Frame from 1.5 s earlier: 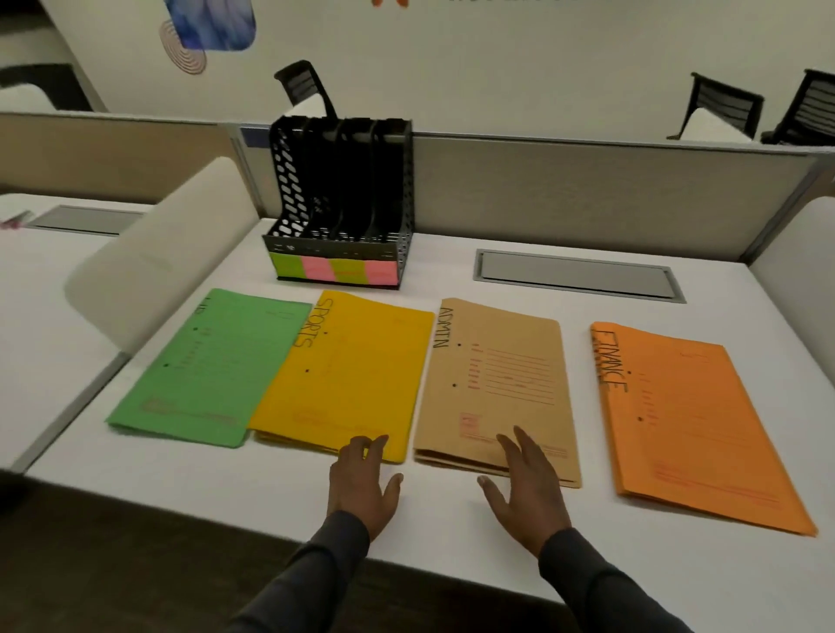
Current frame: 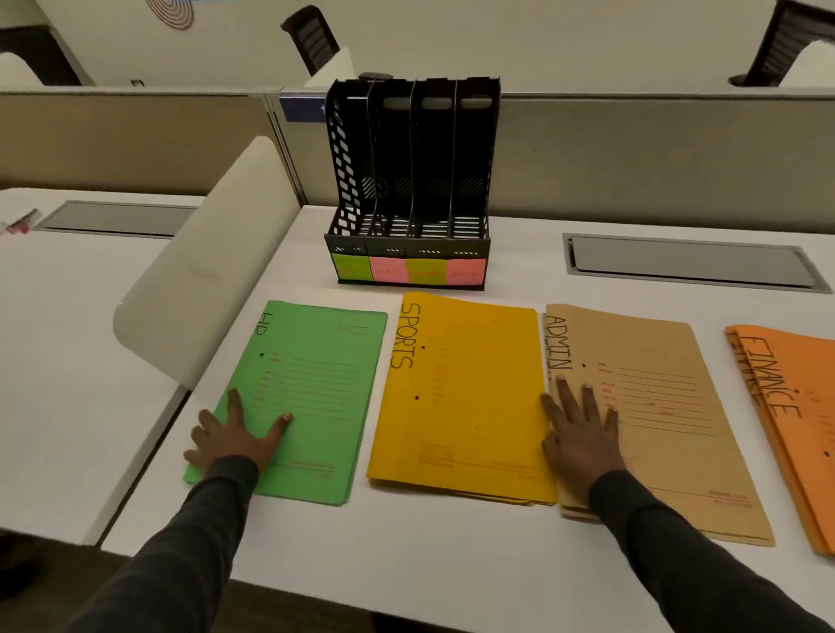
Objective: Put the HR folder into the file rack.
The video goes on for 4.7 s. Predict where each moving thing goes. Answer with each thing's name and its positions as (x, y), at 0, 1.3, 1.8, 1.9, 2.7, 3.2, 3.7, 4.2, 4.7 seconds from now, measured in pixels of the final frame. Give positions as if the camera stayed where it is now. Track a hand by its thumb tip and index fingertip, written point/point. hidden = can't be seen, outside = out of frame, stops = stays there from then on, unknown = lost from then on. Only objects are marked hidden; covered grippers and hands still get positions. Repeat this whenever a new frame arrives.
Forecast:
bright green HR folder: (298, 395) (242, 316) (186, 105) (201, 84) (280, 56) (282, 61) (285, 95) (289, 104) (281, 129)
left hand: (290, 412)/(233, 392) (241, 314)/(229, 317) (226, 198)/(224, 196) (253, 188)/(251, 183) (328, 171)/(331, 161) (340, 181)/(340, 173) (339, 200)/(345, 187) (342, 201)/(353, 185) (342, 226)/(349, 212)
right hand: (545, 430)/(546, 390) (331, 359)/(351, 333) (294, 80)/(301, 116) (300, 32)/(303, 83) outside/(331, 51) outside/(340, 50) (318, 35)/(340, 73) (347, 49)/(345, 44) (333, 77)/(343, 81)

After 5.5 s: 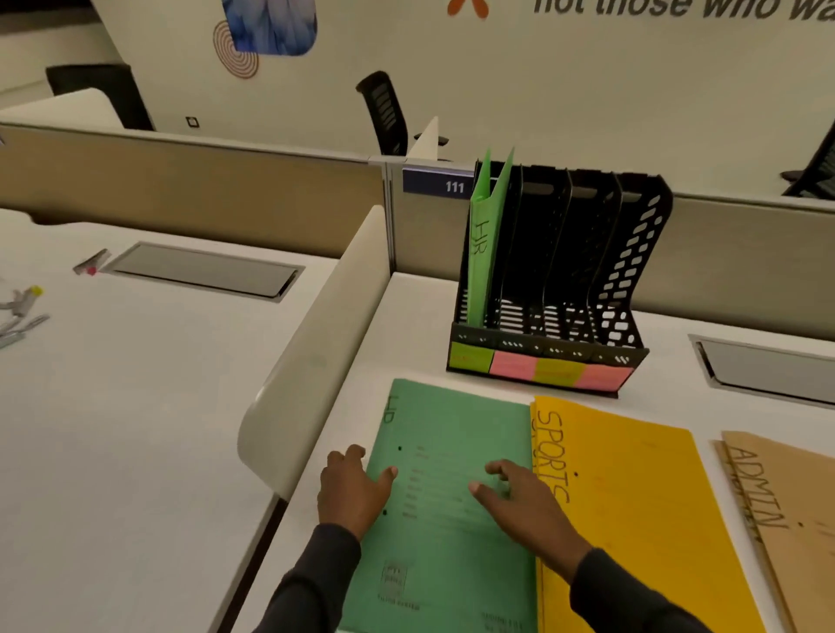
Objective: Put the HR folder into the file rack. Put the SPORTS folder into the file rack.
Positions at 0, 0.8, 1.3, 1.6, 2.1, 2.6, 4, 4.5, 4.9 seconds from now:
pale green HR folder: (446, 509) (440, 391) (527, 229) (548, 170) (526, 195) (485, 243) (474, 235) stops
yellow SPORTS folder: (639, 522) (639, 522) (639, 522) (639, 522) (639, 522) (639, 522) (643, 549) (669, 557) (662, 434)
left hand: (393, 467)/(362, 451) (412, 388)/(418, 378) (500, 303)/(518, 270) (515, 259)/(531, 225) (497, 274)/(511, 246) (466, 303)/(468, 289) (584, 555)/(536, 535) (656, 566)/(628, 537) (687, 492)/(660, 450)
right hand: (471, 484)/(484, 469) (484, 396)/(496, 380) (611, 103)/(515, 146) (614, 54)/(539, 100) (584, 83)/(514, 132) (519, 136)/(518, 175) outside/(723, 595) outside/(742, 586) (725, 432)/(699, 406)

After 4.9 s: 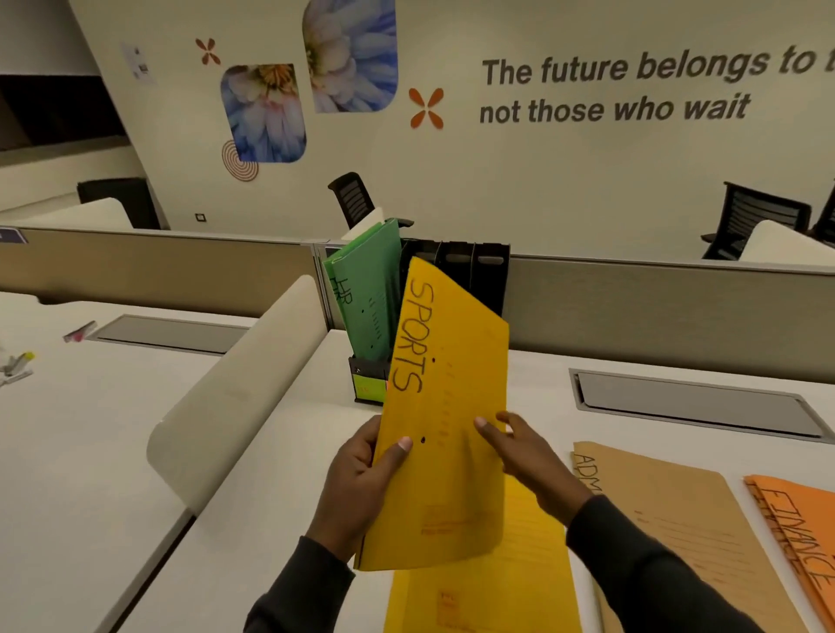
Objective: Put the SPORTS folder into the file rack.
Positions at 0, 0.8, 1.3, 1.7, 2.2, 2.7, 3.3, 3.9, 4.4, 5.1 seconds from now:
yellow SPORTS folder: (444, 418) (409, 253) (416, 267) (409, 299) (397, 292) stops
yellow SPORTS folder: (502, 581) (502, 581) (502, 581) (502, 581) (502, 581) (502, 581) (482, 518) (411, 310) (429, 254) (426, 276)
left hand: (400, 433)/(402, 414) (395, 321)/(403, 299) (402, 320)/(408, 301) (403, 347)/(408, 336) (392, 385)/(385, 372) (419, 510)/(406, 507) (443, 473)/(449, 470) (390, 330)/(400, 313) (403, 303)/(410, 285) (410, 331)/(415, 307)
right hand: (476, 410)/(493, 404) (413, 180)/(394, 217) (422, 190)/(416, 230) (416, 239)/(420, 253) (432, 303)/(436, 317) (502, 547)/(531, 519) (516, 522)/(535, 522) (443, 217)/(423, 257) (439, 171)/(412, 211) (420, 198)/(417, 244)

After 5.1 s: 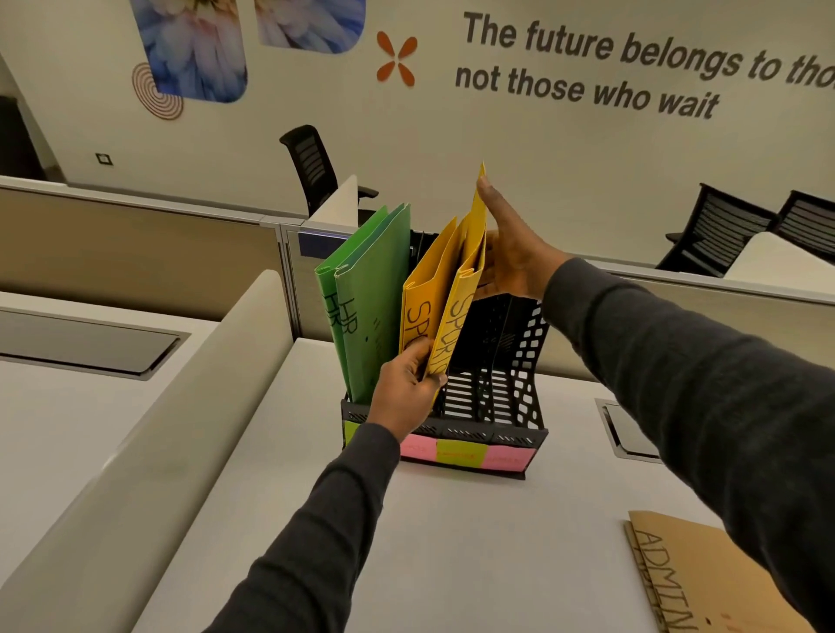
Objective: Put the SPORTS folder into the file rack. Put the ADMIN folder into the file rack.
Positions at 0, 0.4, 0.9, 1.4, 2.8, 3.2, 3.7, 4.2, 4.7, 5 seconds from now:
yellow SPORTS folder: (459, 294) (452, 323) stops
tan ADMIN folder: (705, 585) (705, 585) (705, 585) (705, 585) outside outside outside outside outside (645, 545)
left hand: (442, 377)/(451, 343) (433, 400)/(436, 384) (513, 538)/(491, 510) outside outside outside outside outside (602, 630)/(604, 602) (643, 591)/(635, 538)
right hand: (479, 183)/(452, 248) (475, 239)/(464, 277) (553, 490)/(547, 510) outside outside outside outside outside outside/(645, 602) (664, 471)/(622, 450)

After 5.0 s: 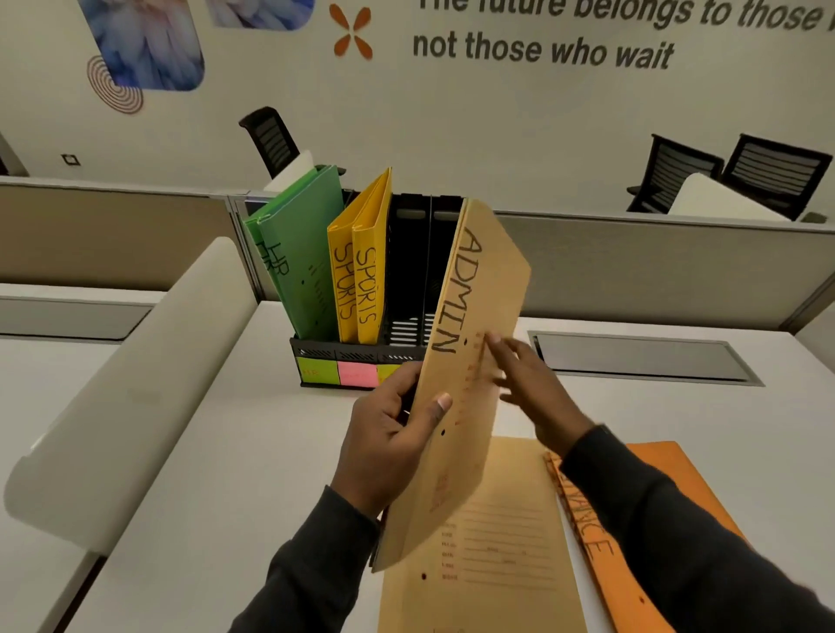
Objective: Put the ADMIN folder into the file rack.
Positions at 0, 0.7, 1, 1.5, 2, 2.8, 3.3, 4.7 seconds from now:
tan ADMIN folder: (459, 372) (480, 195) (479, 208) (446, 265) (437, 263) stops
tan ADMIN folder: (496, 548) (496, 548) (496, 548) (496, 548) (496, 548) (550, 610) (558, 417) (465, 237)
left hand: (449, 395)/(448, 365) (452, 291)/(467, 270) (454, 301)/(464, 284) (433, 318)/(435, 303) (402, 405)/(394, 398) (442, 521)/(438, 525) (500, 377)/(517, 363) (456, 287)/(459, 266)
right hand: (493, 333)/(492, 338) (496, 96)/(464, 146) (494, 120)/(466, 159) (453, 186)/(466, 209) (479, 322)/(481, 333) (530, 575)/(535, 546) (548, 317)/(516, 329) (478, 144)/(473, 174)

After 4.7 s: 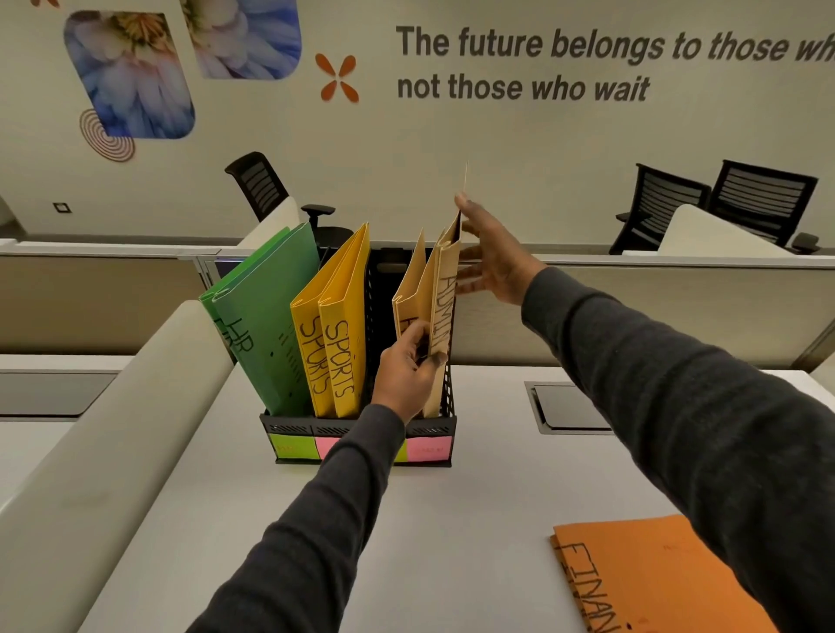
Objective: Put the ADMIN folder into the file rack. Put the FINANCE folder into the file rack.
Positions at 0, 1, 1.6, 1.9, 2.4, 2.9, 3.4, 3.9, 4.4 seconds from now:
tan ADMIN folder: (445, 307) (444, 341) stops
orange FINANCE folder: (659, 585) (659, 585) outside outside outside (347, 505) (371, 295) (389, 311) (385, 340)
left hand: (440, 359)/(442, 334) (547, 613)/(528, 609) outside outside (531, 623)/(524, 603) (334, 503)/(339, 469) (354, 366)/(360, 337) (380, 372)/(386, 347) (383, 432)/(372, 413)
right hand: (454, 207)/(453, 232) (610, 589)/(612, 599) outside outside outside/(650, 627) (384, 437)/(371, 470) (375, 182)/(365, 241) (359, 239)/(385, 252) (421, 337)/(440, 305)

